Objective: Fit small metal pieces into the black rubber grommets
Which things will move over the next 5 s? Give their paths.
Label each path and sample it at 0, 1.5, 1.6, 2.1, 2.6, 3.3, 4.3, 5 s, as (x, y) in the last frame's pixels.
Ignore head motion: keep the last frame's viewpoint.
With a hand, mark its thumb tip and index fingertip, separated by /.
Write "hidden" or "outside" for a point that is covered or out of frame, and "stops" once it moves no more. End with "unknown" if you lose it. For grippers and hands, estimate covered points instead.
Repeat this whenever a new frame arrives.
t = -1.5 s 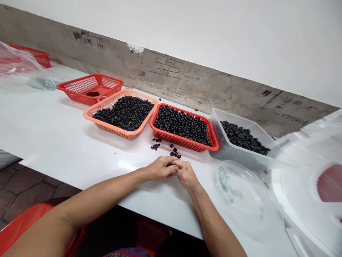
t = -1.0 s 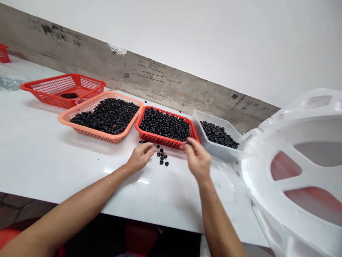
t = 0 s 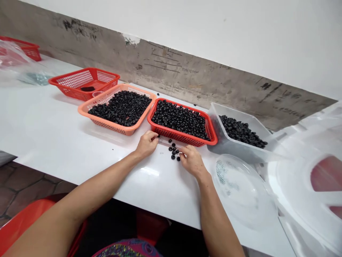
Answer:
left hand: (158, 139)/(160, 137) (169, 150)/(170, 149) (171, 151)/(170, 150) (170, 151)/(170, 153) (171, 153)/(173, 151) (156, 138)/(157, 141) (163, 150)/(163, 154) (156, 140)/(156, 144)
right hand: (182, 154)/(178, 153) (174, 149)/(172, 150) (172, 150)/(170, 150) (170, 151)/(168, 152) (172, 149)/(169, 153) (175, 148)/(172, 151) (169, 154)/(166, 154) (162, 155)/(155, 149)

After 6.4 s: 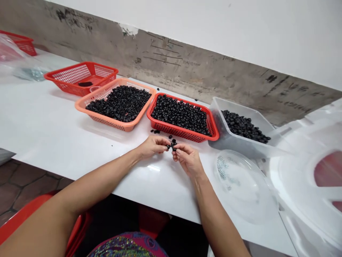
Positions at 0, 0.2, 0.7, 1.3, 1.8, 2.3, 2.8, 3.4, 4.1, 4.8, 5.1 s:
black rubber grommet: (174, 149) (173, 150) (173, 149) (171, 149) (172, 151) (171, 150) (171, 153) (169, 155) (173, 154) (168, 153) (168, 154)
left hand: (169, 149)/(170, 144) (171, 150)/(170, 146) (170, 152)/(171, 149) (168, 151)/(170, 151) (168, 151)/(174, 152) (167, 151)/(173, 150) (168, 154)/(173, 155) (168, 155)/(171, 157) (171, 155)/(177, 156) (177, 159)/(178, 150) (177, 160)/(180, 157)
right hand: (177, 150)/(176, 147) (175, 150)/(174, 148) (174, 151)/(174, 148) (173, 152)/(171, 151) (175, 154)/(172, 154) (175, 152)/(171, 150) (173, 154)/(172, 155) (171, 156)/(170, 157) (175, 157)/(171, 152) (169, 156)/(164, 154) (169, 159)/(162, 157)

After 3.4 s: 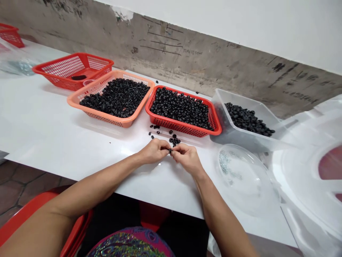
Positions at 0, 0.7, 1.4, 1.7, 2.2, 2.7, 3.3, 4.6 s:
left hand: (169, 152)/(172, 154) (173, 152)/(178, 152) (178, 156)/(179, 146) (179, 157)/(182, 153) (178, 155)/(182, 149) (177, 145)/(180, 143) (174, 151)/(176, 146) (169, 144)/(168, 140)
right hand: (172, 152)/(171, 153) (177, 154)/(173, 149) (170, 153)/(164, 150) (170, 156)/(163, 153) (169, 153)/(164, 155) (171, 150)/(166, 152) (177, 143)/(169, 146) (170, 150)/(165, 139)

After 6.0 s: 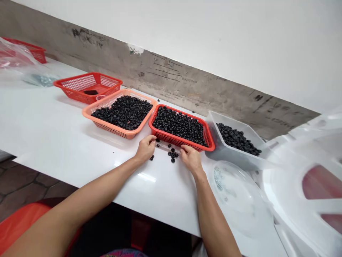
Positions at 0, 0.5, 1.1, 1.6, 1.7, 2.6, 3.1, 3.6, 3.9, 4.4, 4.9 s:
small dark metal insert: hidden hidden hidden hidden hidden hidden hidden hidden hidden (162, 144) (167, 152)
left hand: (155, 141)/(158, 139) (158, 148)/(160, 145) (159, 150)/(162, 145) (162, 153)/(163, 152) (161, 150)/(164, 147) (164, 160)/(166, 158) (165, 161)/(168, 161) (168, 156)/(173, 154) (163, 144)/(163, 141) (163, 145)/(165, 142) (168, 155)/(168, 150)
right hand: (182, 149)/(179, 147) (177, 154)/(173, 152) (177, 152)/(175, 150) (178, 151)/(176, 150) (179, 151)/(176, 150) (177, 152)/(174, 151) (177, 151)/(175, 149) (170, 154)/(170, 148) (170, 155)/(167, 150) stops

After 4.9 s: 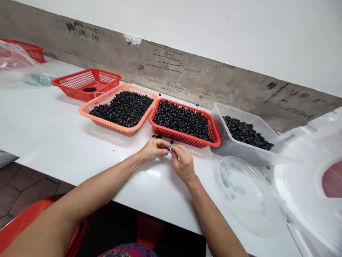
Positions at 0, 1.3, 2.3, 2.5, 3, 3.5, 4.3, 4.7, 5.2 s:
black rubber grommet: hidden hidden hidden (176, 153) (176, 153) (174, 153) (174, 156) (173, 158) (173, 160)
small dark metal insert: (169, 149) (159, 138) (168, 146) (169, 149) (170, 151) (172, 153) hidden hidden hidden
left hand: (170, 153)/(170, 147) (159, 138)/(160, 135) (168, 148)/(171, 145) (169, 149)/(172, 146) (171, 153)/(172, 150) (174, 154)/(174, 152) (172, 158)/(175, 157) (170, 159)/(175, 160) (169, 160)/(176, 161)
right hand: (174, 151)/(169, 147) (162, 152)/(158, 151) (181, 151)/(181, 148) (179, 153)/(178, 150) (177, 155)/(176, 151) (176, 156)/(175, 154) (177, 158)/(175, 159) (175, 159)/(173, 161) (175, 160)/(173, 162)

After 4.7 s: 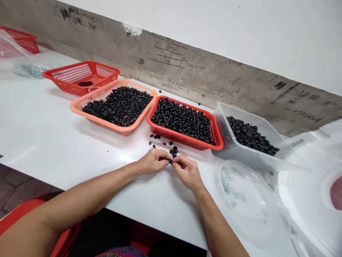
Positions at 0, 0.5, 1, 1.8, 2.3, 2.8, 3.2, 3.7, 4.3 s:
black rubber grommet: (170, 161) (171, 163) (171, 163) (173, 162) (168, 164) (173, 161) (177, 159) (195, 152) hidden
left hand: (167, 162)/(173, 163) (167, 164)/(174, 165) (167, 163)/(172, 167) (171, 162)/(177, 162) (178, 168)/(179, 154) (178, 167)/(179, 161) (173, 151)/(179, 154) (174, 156)/(175, 161) (177, 178)/(179, 177)
right hand: (173, 163)/(171, 165) (173, 164)/(171, 165) (172, 164)/(172, 165) (175, 167)/(166, 157) (170, 167)/(165, 169) (167, 165)/(164, 169) (181, 159)/(172, 155) (196, 154)/(194, 145) (224, 130)/(224, 122)

